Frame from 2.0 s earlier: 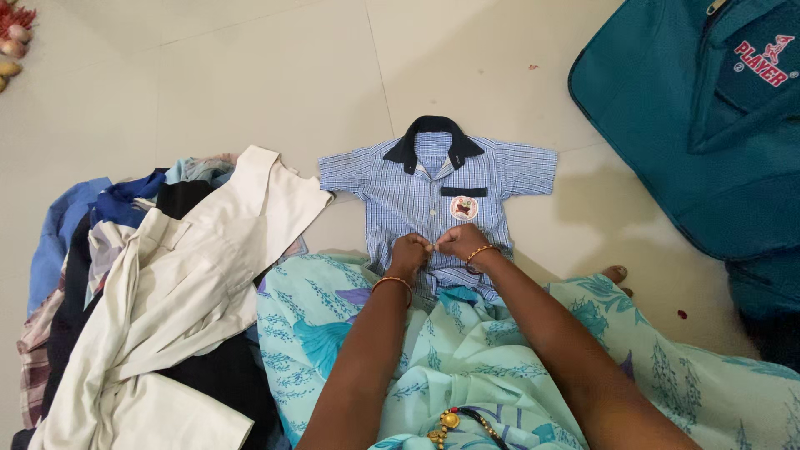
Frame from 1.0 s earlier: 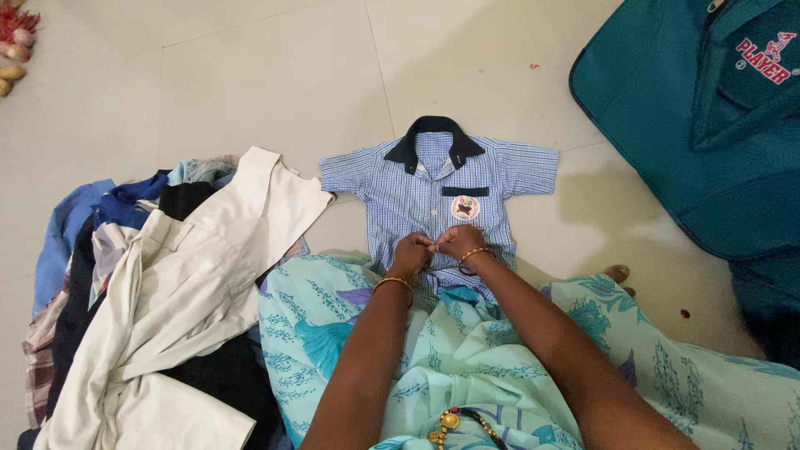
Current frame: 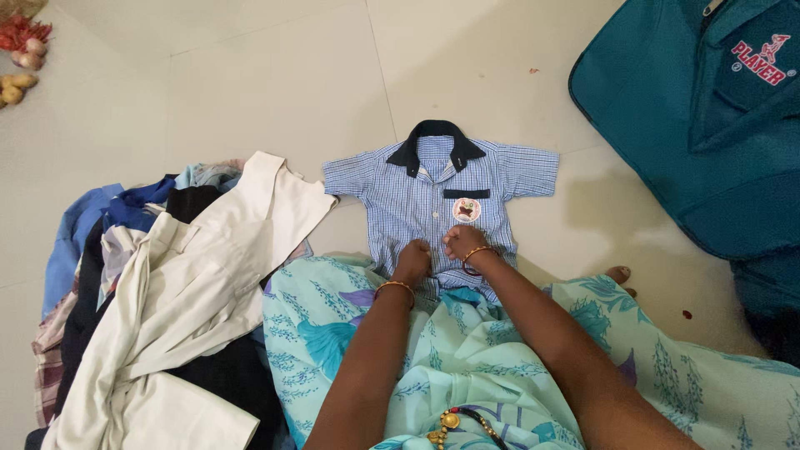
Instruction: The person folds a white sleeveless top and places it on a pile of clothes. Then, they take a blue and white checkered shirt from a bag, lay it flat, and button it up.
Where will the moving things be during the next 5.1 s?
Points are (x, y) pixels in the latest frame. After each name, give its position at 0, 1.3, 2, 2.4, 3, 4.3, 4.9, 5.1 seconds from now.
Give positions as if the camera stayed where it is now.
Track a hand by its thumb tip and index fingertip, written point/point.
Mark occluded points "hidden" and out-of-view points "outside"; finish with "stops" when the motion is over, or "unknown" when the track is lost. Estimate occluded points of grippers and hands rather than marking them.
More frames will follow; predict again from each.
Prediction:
left hand: (429, 253)/(429, 250) (430, 259)/(413, 252) (428, 260)/(416, 251) (428, 271)/(417, 255) (431, 274)/(426, 259) (428, 273)/(424, 271) (429, 255)/(428, 242) (427, 258)/(421, 240)
right hand: (446, 238)/(444, 243) (449, 237)/(445, 243) (450, 237)/(445, 243) (450, 238)/(446, 244) (449, 238)/(445, 243) (441, 241)/(445, 247) (445, 256)/(448, 261) (447, 266)/(452, 266)

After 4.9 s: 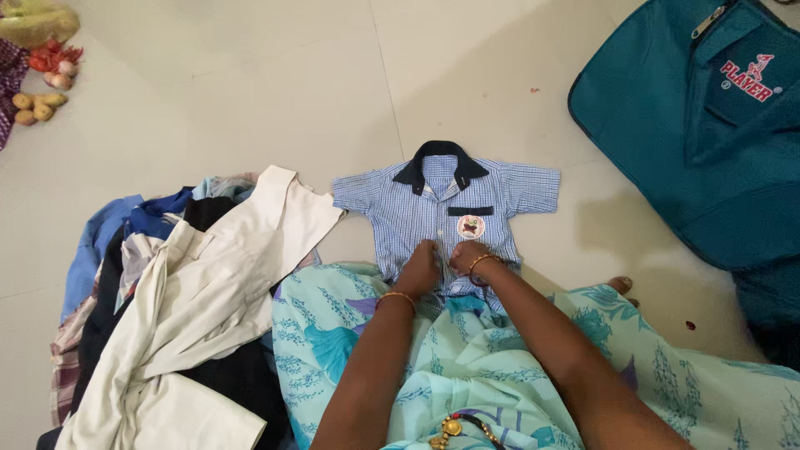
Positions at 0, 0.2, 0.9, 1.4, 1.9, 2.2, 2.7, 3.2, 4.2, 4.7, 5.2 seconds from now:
blue and white checkered shirt: (442, 234) (442, 237) (444, 243) (442, 246) stops
left hand: (435, 263)/(433, 250) (432, 266)/(427, 248) (434, 270)/(430, 249) (437, 264)/(430, 260) (433, 263)/(428, 265) stops
right hand: (450, 264)/(454, 269) (452, 274)/(458, 274) (449, 287)/(462, 281) (458, 301)/(460, 295) (446, 271)/(446, 265) (434, 266)/(441, 261) (436, 269)/(438, 265) stops

